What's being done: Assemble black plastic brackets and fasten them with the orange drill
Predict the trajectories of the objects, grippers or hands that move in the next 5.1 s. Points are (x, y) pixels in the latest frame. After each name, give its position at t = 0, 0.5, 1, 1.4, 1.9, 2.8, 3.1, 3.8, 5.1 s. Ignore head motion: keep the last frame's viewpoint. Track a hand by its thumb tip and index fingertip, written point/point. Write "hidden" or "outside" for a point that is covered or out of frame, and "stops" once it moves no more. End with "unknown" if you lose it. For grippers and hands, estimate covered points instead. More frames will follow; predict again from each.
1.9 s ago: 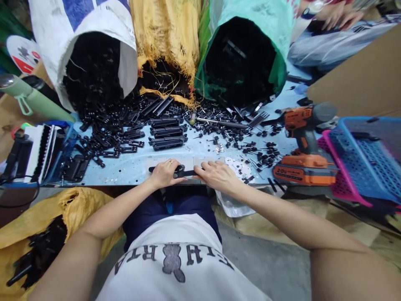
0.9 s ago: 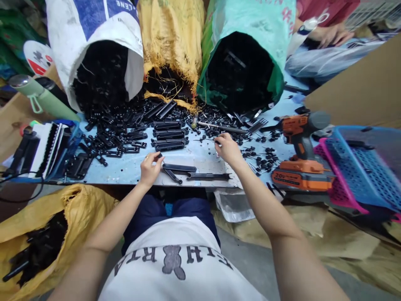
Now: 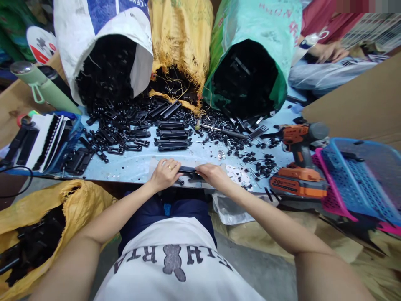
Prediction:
small hammer with black grip: (222, 131) (222, 131) (222, 131) (222, 131) (222, 131) (220, 130) (221, 132) (233, 147) (234, 153)
black plastic bracket: (187, 171) (196, 173) (195, 217) (179, 180) (180, 179) (182, 164) (181, 164) (180, 163) (177, 157)
left hand: (181, 174)/(183, 165) (190, 174)/(184, 166) (181, 198)/(182, 206) (175, 169)/(166, 173) (178, 167)/(170, 172) (177, 159)/(172, 160) (171, 167)/(177, 161) (175, 163)/(169, 160) (177, 155)/(177, 145)
right hand: (197, 172)/(195, 172) (202, 178)/(209, 171) (215, 196)/(198, 200) (182, 186)/(190, 172) (184, 184)/(183, 172) (213, 139)/(213, 132) (218, 132)/(219, 132) (226, 150)/(227, 143) (197, 129)/(198, 129)

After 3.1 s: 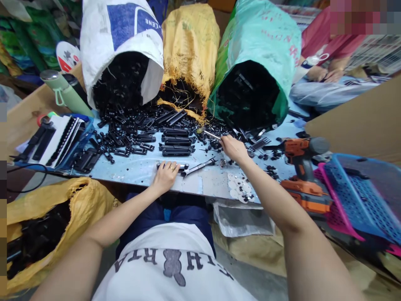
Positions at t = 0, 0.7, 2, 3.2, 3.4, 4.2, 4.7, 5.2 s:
small hammer with black grip: (224, 141) (235, 157) (236, 162) stops
black plastic bracket: (184, 169) (183, 169) (181, 163) (174, 162) (170, 158) stops
black plastic bracket: hidden hidden hidden hidden (174, 119) (199, 181) (186, 170) (182, 162)
left hand: (174, 172)/(180, 166) (178, 169)/(172, 165) (181, 161)/(180, 151) (166, 158)/(169, 155) (175, 175)/(178, 166) (166, 173)/(171, 166) (177, 169)/(179, 161) (176, 169)/(178, 158)
right hand: (221, 142)/(221, 141) (227, 159)/(229, 152) (200, 137)/(201, 137) (174, 154)/(173, 154) (179, 125)/(176, 122) (203, 185)/(206, 178) (187, 160)/(183, 153) (184, 166)/(181, 152)

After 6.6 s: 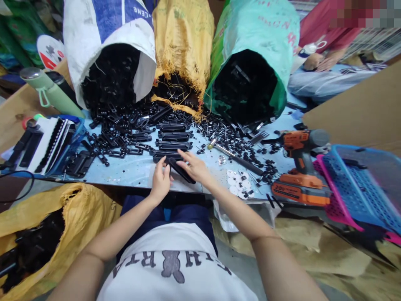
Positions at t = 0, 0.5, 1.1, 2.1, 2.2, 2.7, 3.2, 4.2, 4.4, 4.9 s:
black plastic bracket: (180, 169) (184, 176) (188, 179) (190, 177) (190, 177) (180, 175) (183, 177) (195, 179) (196, 178) (202, 227)
left hand: (167, 167)/(165, 156) (177, 175)/(187, 170) (193, 185)/(191, 173) (205, 152)/(204, 154) (202, 154)/(203, 156) (163, 170)/(168, 172) (170, 168)/(171, 169) (196, 188)/(195, 172) (195, 187)/(193, 174) (188, 205)/(184, 206)
right hand: (180, 161)/(178, 150) (227, 116)/(229, 117) (202, 190)/(206, 186) (211, 178)/(210, 175) (213, 163)/(210, 160) (202, 155)/(201, 155) (202, 171)/(198, 171) (200, 185)/(199, 172) (201, 186)/(197, 175) (219, 219)/(214, 212)

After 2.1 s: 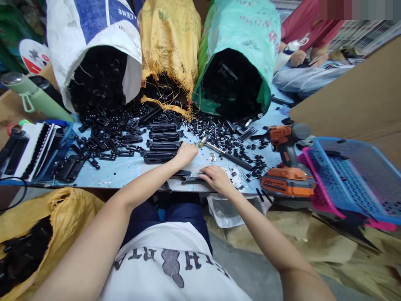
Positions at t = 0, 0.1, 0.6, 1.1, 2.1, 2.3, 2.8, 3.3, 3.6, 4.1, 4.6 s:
orange cordless drill: (288, 158) (288, 158) (288, 158) (288, 158) (288, 158) (288, 158) (288, 158) (288, 158) (286, 159) (280, 151) (177, 107)
black plastic bracket: (181, 175) (181, 175) (171, 173) (174, 175) (186, 177) (186, 176) (186, 222) (161, 174) (141, 173) (141, 173) hidden
left hand: (195, 150)/(195, 152) (191, 152)/(193, 154) (153, 170)/(158, 171) (160, 167)/(162, 168) (187, 186)/(185, 170) (186, 184)/(184, 171) (173, 202)/(172, 203) (171, 188)/(167, 168) (175, 151)/(167, 139) (178, 143)/(171, 134) (185, 150)/(176, 135)
right hand: (201, 175)/(201, 172) (202, 160)/(201, 157) (192, 152)/(191, 153) (191, 168)/(187, 169) (191, 182)/(189, 170) (192, 183)/(188, 172) (202, 214)/(201, 208) (215, 158)/(226, 146) (271, 146)/(279, 150) (255, 140)/(262, 142) (163, 118)/(167, 115)

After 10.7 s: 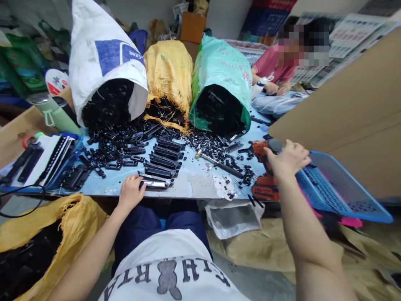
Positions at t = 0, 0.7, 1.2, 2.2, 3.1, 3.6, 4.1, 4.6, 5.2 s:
batch of assembled black brackets: (164, 162) (161, 165) (154, 181) (30, 246) (26, 247) stops
black plastic bracket: hidden hidden hidden hidden hidden hidden (147, 137) (152, 132) (170, 159)
small black plastic link: hidden hidden hidden hidden hidden hidden hidden (101, 151) (150, 170)
yellow woven sack of brackets: (44, 247) (44, 247) (44, 247) (44, 247) (44, 258) (44, 254) (33, 258) stops
left hand: (146, 182)/(145, 178) (149, 178)/(153, 183) (141, 179)/(143, 174) outside (29, 290)/(27, 289) outside/(40, 287) (106, 150)/(87, 153) (102, 158)/(98, 155) (153, 170)/(152, 166)
right hand: (262, 147)/(277, 142) (161, 156)/(162, 145) (155, 173)/(152, 160) (37, 233)/(40, 215) (88, 215)/(90, 218) (101, 207)/(96, 202) (147, 205)/(142, 199) (151, 138)/(157, 132) (170, 163)/(172, 157)

